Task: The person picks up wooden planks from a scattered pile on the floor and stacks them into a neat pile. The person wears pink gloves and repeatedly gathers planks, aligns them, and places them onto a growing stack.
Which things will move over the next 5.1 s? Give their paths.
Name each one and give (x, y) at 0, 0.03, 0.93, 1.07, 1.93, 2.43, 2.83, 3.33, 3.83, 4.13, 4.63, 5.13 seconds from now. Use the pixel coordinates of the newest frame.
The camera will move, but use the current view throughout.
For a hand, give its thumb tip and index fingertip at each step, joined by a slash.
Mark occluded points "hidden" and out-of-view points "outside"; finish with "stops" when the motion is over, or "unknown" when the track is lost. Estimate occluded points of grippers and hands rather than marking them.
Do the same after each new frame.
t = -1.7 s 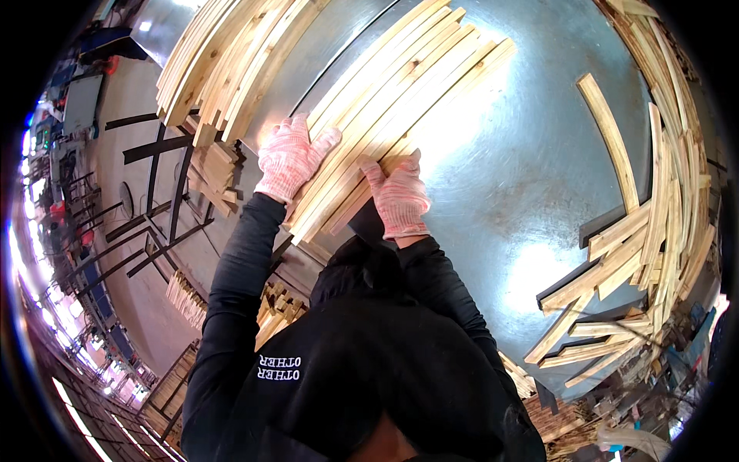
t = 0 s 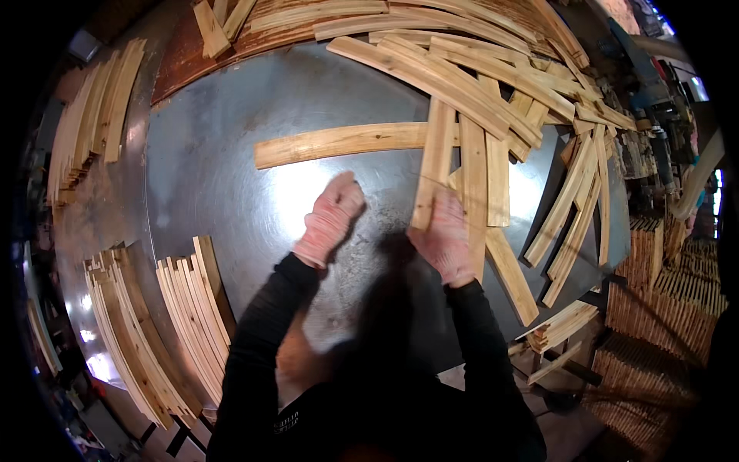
pale wooden plank: (435, 156) (439, 157) (383, 228) (388, 230) (260, 315) hidden hidden hidden hidden hidden hidden hidden
tan wooden plank: (421, 77) (421, 77) (388, 201) (383, 218) (284, 315) (269, 300) (243, 327) hidden hidden hidden hidden hidden
knotty wooden plank: (358, 139) (358, 139) (358, 139) (358, 139) (348, 132) (378, 304) (373, 288) (373, 288) (373, 288) (384, 254) (260, 299) (259, 312)
light wooden plank: (460, 85) (460, 85) (460, 85) (460, 85) (389, 114) (452, 171) (371, 285) (340, 276) (289, 295) (253, 305) (242, 298) hidden
reddish wooden plank: (508, 73) (508, 73) (508, 73) (508, 73) (482, 76) (453, 81) (349, 230) (291, 286) (248, 323) hidden hidden hidden
long wooden plank: (473, 191) (473, 191) (473, 191) (473, 191) (473, 191) (473, 191) (473, 191) (473, 191) (473, 191) (473, 191) (473, 191) (425, 238)
left hand: (350, 188)/(344, 173) (371, 199)/(364, 184) (370, 236)/(390, 237) (372, 238)/(390, 233) (304, 347)/(260, 331) (279, 328)/(260, 309) (297, 328)/(262, 316) (315, 356)/(298, 352) (333, 363)/(320, 340) (282, 372)/(258, 366) (290, 373)/(247, 363) (289, 359)/(255, 363)
right hand: (414, 227)/(451, 190) (405, 223)/(438, 183) (416, 256)/(410, 231) (442, 211)/(440, 175) (431, 156)/(431, 107) (461, 160)/(411, 133) (363, 254)/(352, 251) (322, 268)/(344, 259) (285, 278)/(276, 295) (384, 275)/(411, 236) (337, 286)/(345, 267) (423, 258)/(428, 226)

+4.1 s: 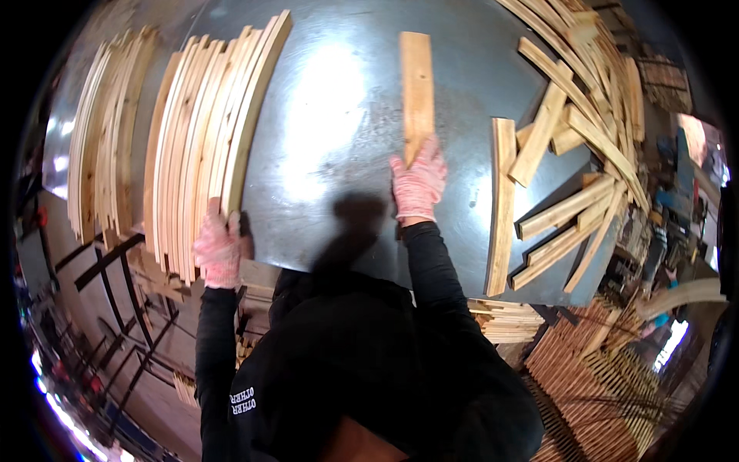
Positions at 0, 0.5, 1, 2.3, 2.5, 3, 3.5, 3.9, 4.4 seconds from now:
bundle of aligned wooden planks: (206, 144) (206, 144) (206, 144) (206, 144) (206, 144) (206, 144) (206, 144) (206, 144) (221, 145)
knotty wooden plank: (418, 129) (259, 120) (256, 126) hidden hidden hidden hidden hidden hidden
long wooden plank: (501, 206) (501, 206) (479, 156) hidden hidden hidden hidden hidden hidden
wide wooden plank: hidden hidden hidden (343, 147) (308, 156) (311, 126) (282, 126) (264, 127) hidden
yellowish wooden plank: hidden hidden hidden (371, 121) (332, 148) (352, 151) (296, 134) (274, 127) hidden
knotty wooden plank: hidden hidden hidden (412, 124) (386, 116) (421, 102) (375, 65) (316, 138) (293, 141)
left hand: (235, 215)/(213, 195) (240, 223)/(203, 189) (254, 198)/(220, 176) (90, 209)/(71, 220) (149, 191)/(140, 173) (304, 203)/(305, 198) (284, 214)/(258, 194) (254, 221)/(233, 192) (169, 155)/(156, 160)
right hand: (392, 161)/(438, 138) (351, 138)/(367, 127) (453, 151)/(462, 136) (333, 221)/(336, 194) (314, 217)/(305, 199) (329, 186)/(347, 164) (409, 109)/(425, 90) (312, 124)/(311, 128) (275, 123)/(307, 119)

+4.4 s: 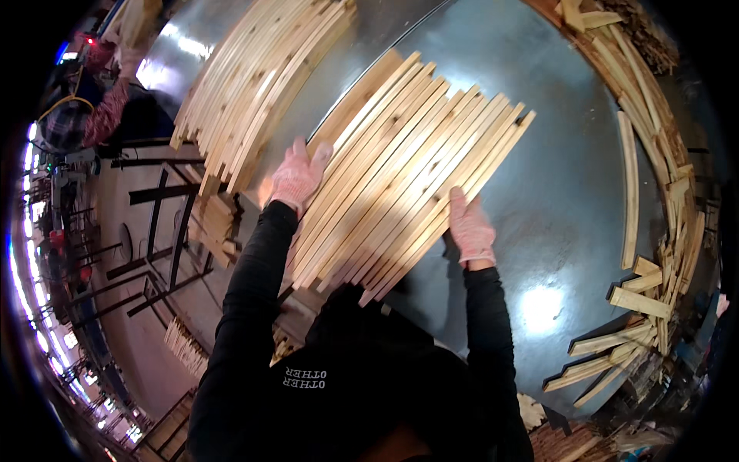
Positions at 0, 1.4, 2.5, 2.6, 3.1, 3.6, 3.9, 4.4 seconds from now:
bundle of aligned wooden planks: (398, 179) (566, 75) (348, 137) (343, 135) (280, 114) (284, 119) (290, 127) (275, 121)
orange-toned wooden plank: hidden hidden hidden hidden hidden (220, 90) (220, 90) (243, 106)
left hand: (332, 152)/(303, 143) outside (278, 155)/(267, 149) (270, 152)/(261, 148) (211, 125)/(204, 115) (202, 164)/(218, 168) (195, 169)/(215, 168) (183, 179)/(203, 181)
right hand: (454, 188)/(471, 192) (650, 105)/(639, 92) (366, 187)/(412, 167) (352, 182)/(400, 165) (272, 158)/(314, 142) (314, 9)/outside (315, 7)/outside outside

